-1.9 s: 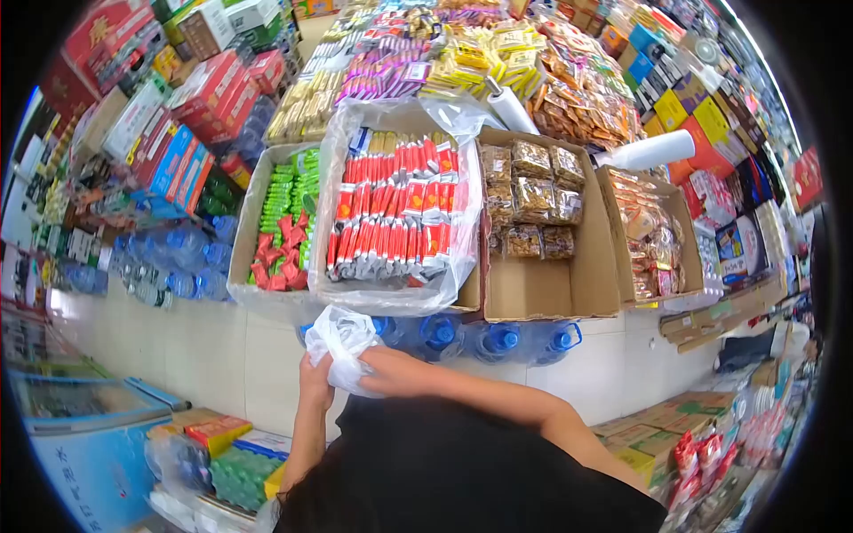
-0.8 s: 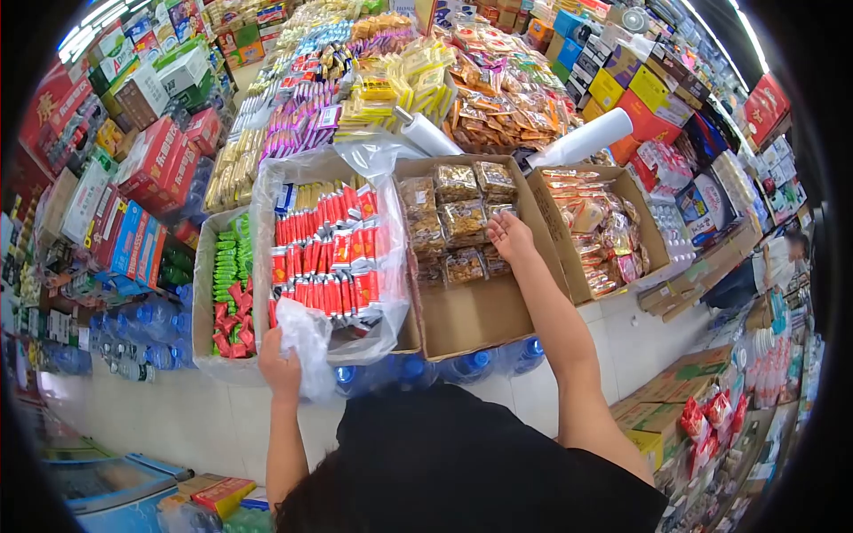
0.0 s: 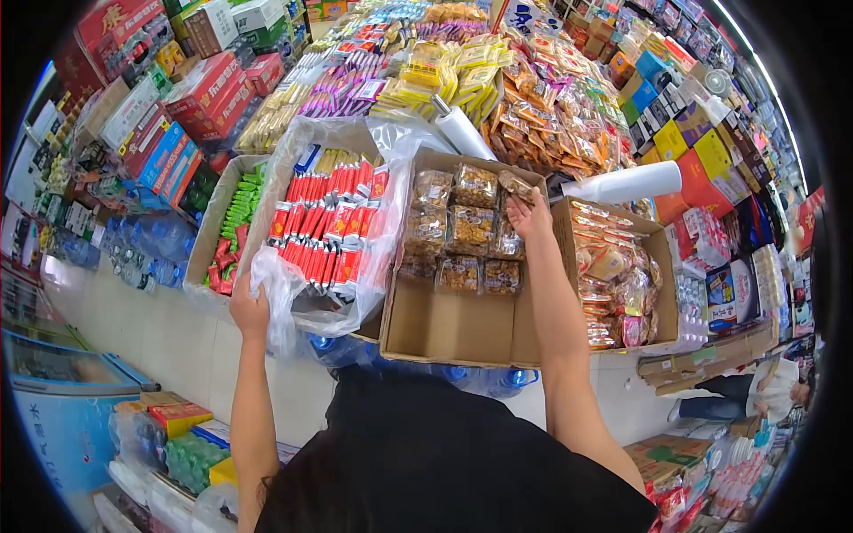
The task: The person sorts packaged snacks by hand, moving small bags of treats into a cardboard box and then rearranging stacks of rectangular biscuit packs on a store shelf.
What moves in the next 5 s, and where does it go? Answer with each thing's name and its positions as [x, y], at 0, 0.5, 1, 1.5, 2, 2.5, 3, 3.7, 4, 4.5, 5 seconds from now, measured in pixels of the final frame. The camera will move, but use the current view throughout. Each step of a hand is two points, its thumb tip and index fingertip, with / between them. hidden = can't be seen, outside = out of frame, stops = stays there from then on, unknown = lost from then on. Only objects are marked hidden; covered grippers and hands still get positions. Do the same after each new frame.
clear packet of brown snacks: [517, 187] [475, 215] [473, 219] [464, 218] [440, 199] [433, 208] [434, 207] [432, 205] [429, 202] [424, 180] [430, 180]
right hand: [534, 187]/[522, 194] [492, 218]/[484, 221] [472, 242]/[486, 207] [454, 238]/[465, 201] [427, 216]/[425, 173] [428, 237]/[417, 193] [427, 243]/[416, 200] [431, 235]/[414, 204] [433, 228]/[419, 193] [434, 203]/[427, 165] [435, 190]/[417, 169]

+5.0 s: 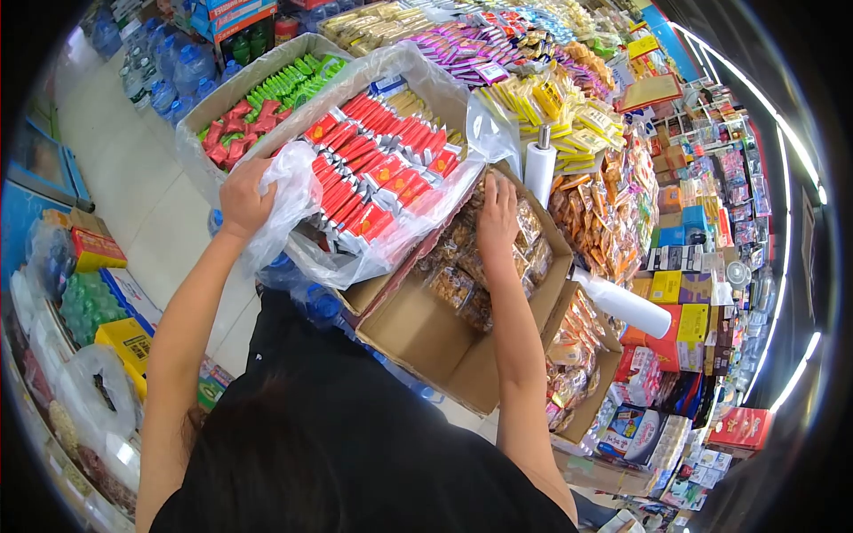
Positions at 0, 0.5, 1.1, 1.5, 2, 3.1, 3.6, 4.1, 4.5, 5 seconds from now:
white plastic bag: [288, 193] [289, 193] [290, 201] [321, 209] stops
clear packet of brown snacks: [476, 259] [476, 259] [500, 260] [518, 270] [547, 259] stops
clear packet of brown snacks: [449, 284] [449, 284] [449, 284] [449, 284] [449, 284] [449, 284] [449, 284] [450, 285] [449, 284] [457, 299]
left hand: [272, 183]/[271, 163] [273, 181]/[273, 161] [286, 175]/[287, 150] [436, 233]/[465, 199] [487, 276]/[512, 248] [485, 269]/[503, 247] [459, 268]/[445, 253] [446, 289]/[429, 290] [443, 290]/[423, 278] [444, 290]/[444, 294]
right hand: [492, 207]/[493, 178] [483, 217]/[493, 183] [489, 288]/[520, 252] [511, 293]/[543, 263] [539, 279]/[568, 255] [517, 297]/[532, 272] [516, 299]/[531, 282] [486, 310]/[492, 307] [487, 308]/[492, 300] [488, 307]/[493, 300]

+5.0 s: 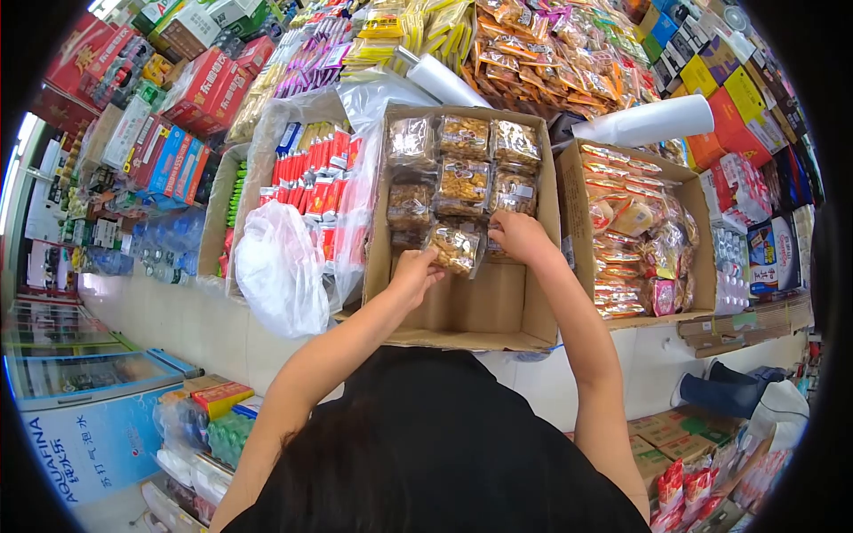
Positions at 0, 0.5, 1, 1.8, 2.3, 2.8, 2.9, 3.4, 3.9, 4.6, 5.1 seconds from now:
clear packet of brown snacks: [454, 248] [413, 198] [411, 198] [409, 189] [403, 192] stops
clear packet of brown snacks: [501, 244] [501, 244] [500, 239] [505, 235] [492, 221] [465, 177] [464, 174] [473, 177] [473, 177] [473, 177] [457, 158]
left hand: [435, 249]/[442, 252] [389, 207]/[399, 206] [397, 207]/[396, 212] [407, 202]/[406, 210] [402, 201]/[404, 209] [412, 208]/[409, 209] [412, 214]/[410, 214] [418, 231]/[412, 234] [413, 228]/[411, 229] [411, 226]/[412, 230] [416, 232]/[420, 232]
right hand: [493, 233]/[496, 222] [492, 237]/[497, 228] [494, 239]/[500, 229] [496, 250]/[484, 233] [488, 247]/[472, 214] [460, 196]/[442, 154] [458, 202]/[446, 172] [453, 256]/[444, 218] [452, 254]/[447, 216] [454, 263]/[436, 225] [462, 179]/[449, 122]

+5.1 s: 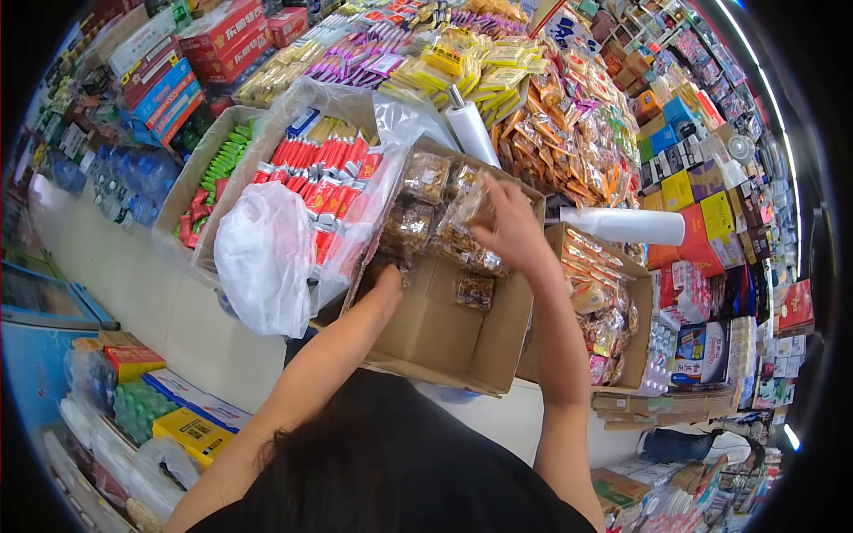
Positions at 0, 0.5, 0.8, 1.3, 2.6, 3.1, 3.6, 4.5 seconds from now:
clear packet of brown snacks: [469, 209] [466, 177] [470, 176] [477, 182] stops
clear packet of brown snacks: [391, 269] [407, 283] [417, 255] [413, 235] [409, 223] stops
left hand: [391, 259]/[394, 259] [406, 284]/[405, 285] [412, 257]/[410, 254] [399, 237]/[397, 234] [386, 224]/[397, 221] [398, 219]/[402, 222] [408, 217]/[398, 222] [424, 234]/[412, 245]
right hand: [478, 233]/[486, 179] [469, 193]/[466, 155] [471, 187]/[474, 158] [458, 302]/[464, 293] [459, 303]/[462, 272] [455, 250]/[453, 247] [457, 256]/[461, 245] [457, 300]/[463, 272]

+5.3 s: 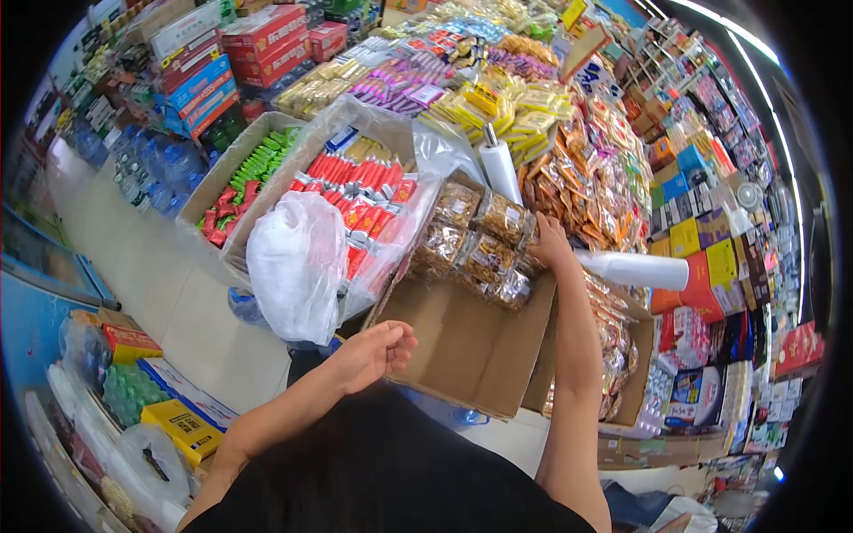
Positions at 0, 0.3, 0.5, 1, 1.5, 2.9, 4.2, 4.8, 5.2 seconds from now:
left hand: [397, 330]/[407, 333] [361, 336]/[374, 338] [334, 356]/[350, 364] [274, 369]/[280, 368] [178, 393]/[183, 396] [131, 284]/[135, 287] [146, 192]/[148, 195] [194, 147]/[195, 151] [230, 104]/[230, 107]
right hand: [531, 250]/[540, 211] [527, 251]/[532, 208] [531, 249]/[540, 211] [447, 272]/[443, 242] [188, 253]/[185, 226] [219, 227]/[224, 204] [234, 151]/[249, 134] [242, 143]/[257, 136] [242, 137]/[254, 138]

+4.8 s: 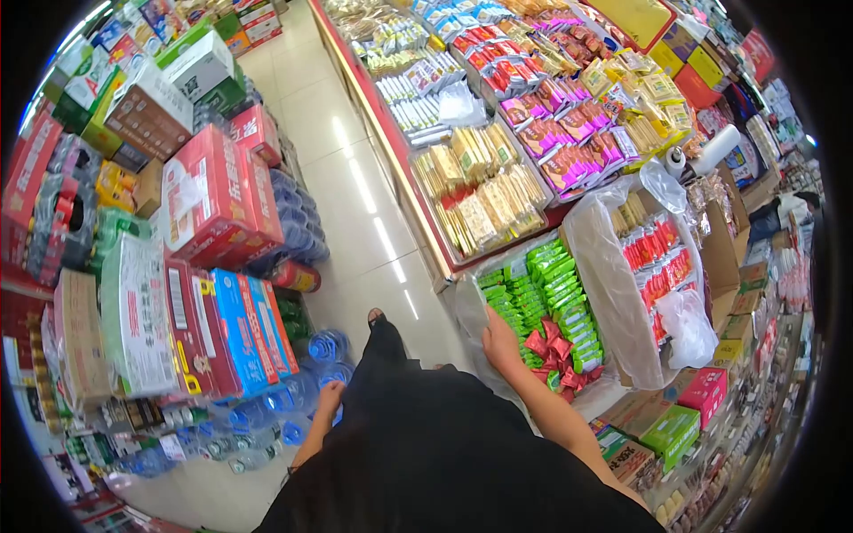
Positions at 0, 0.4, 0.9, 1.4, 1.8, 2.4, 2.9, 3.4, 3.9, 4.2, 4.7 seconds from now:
stack of yellow biscuit packs: [460, 160] [460, 160] [460, 160] [460, 160] [469, 157] [470, 163] [470, 165] [472, 163] stops
left hand: [343, 383]/[345, 384] [309, 306]/[311, 308] [326, 253]/[327, 255] [394, 173]/[398, 165] [430, 152]/[447, 136] [449, 136]/[454, 130] [449, 143]/[467, 118] [460, 153]/[469, 129] unknown
right hand: [486, 330]/[490, 307] [481, 327]/[492, 313] [517, 279]/[519, 275] [529, 234]/[536, 229] [457, 181]/[466, 178] [463, 172]/[475, 177] [462, 172]/[485, 181] [465, 161]/[491, 177] [468, 153]/[491, 168] [479, 155]/[496, 176] [480, 160]/[497, 179]

